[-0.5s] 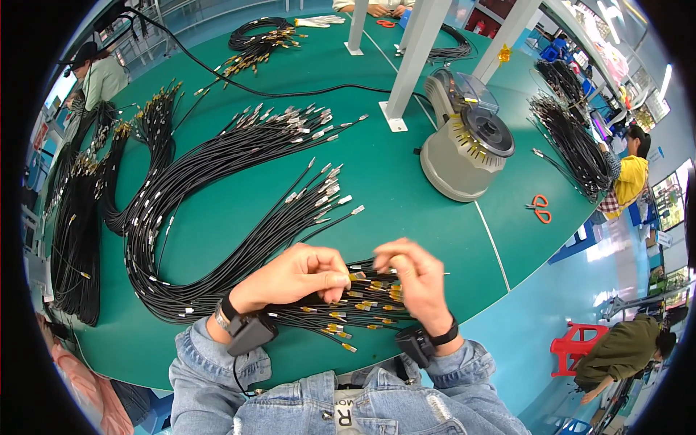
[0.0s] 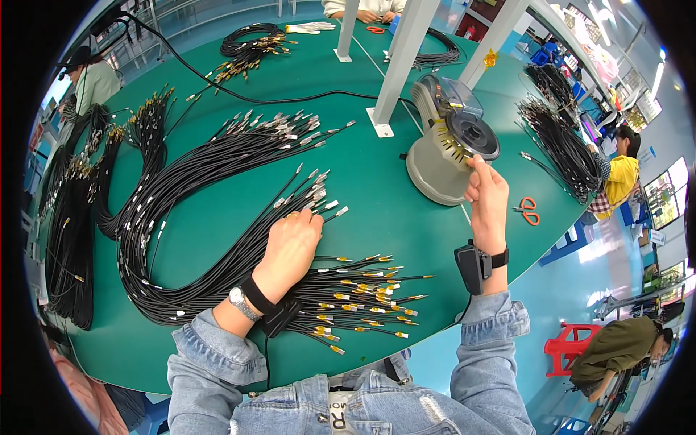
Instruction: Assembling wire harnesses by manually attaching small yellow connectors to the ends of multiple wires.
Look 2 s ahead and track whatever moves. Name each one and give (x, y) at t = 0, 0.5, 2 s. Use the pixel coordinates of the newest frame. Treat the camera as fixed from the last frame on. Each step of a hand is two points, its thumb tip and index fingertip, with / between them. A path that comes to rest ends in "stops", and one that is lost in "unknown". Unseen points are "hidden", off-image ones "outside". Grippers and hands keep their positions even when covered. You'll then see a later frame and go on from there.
black wire with silver terminal: hidden (314, 209) (365, 268)
small yellow tape piece: (469, 160) (482, 159) (371, 270)
left hand: (314, 238)/(312, 232) (317, 228)/(312, 225) (353, 275)/(354, 270)
right hand: (479, 160)/(470, 164) (491, 159)/(487, 173) (374, 276)/(375, 279)

